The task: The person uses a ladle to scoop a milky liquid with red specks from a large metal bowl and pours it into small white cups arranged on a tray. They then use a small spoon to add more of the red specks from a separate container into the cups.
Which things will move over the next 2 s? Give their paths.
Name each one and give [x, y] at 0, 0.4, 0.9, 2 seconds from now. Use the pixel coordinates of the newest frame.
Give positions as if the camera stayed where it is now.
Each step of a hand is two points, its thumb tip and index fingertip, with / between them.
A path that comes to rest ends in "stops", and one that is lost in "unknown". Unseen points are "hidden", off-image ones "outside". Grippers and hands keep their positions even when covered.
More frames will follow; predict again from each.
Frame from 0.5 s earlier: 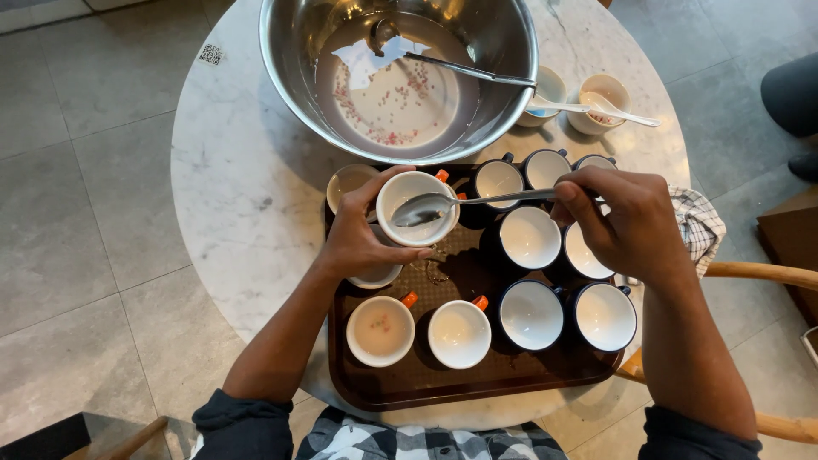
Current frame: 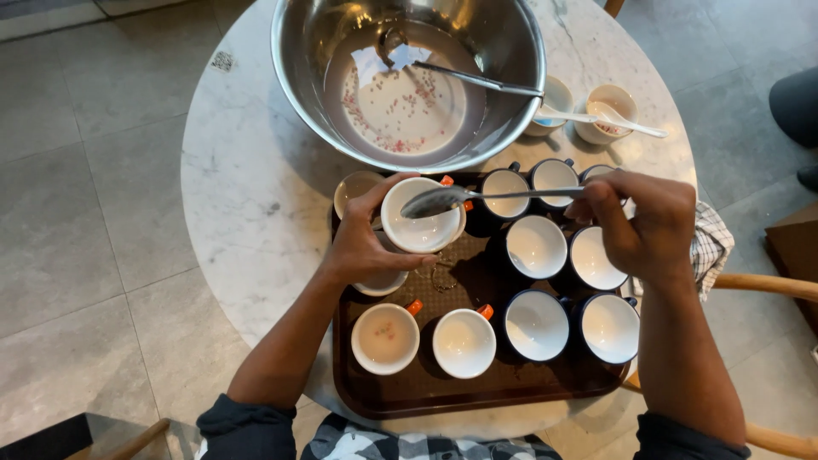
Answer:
metal spoon: [498, 195] [452, 80] [417, 79] [401, 102]
right hand: [595, 184]/[579, 203] [493, 61]/[491, 93] [447, 54]/[444, 83] [425, 90]/[430, 105]

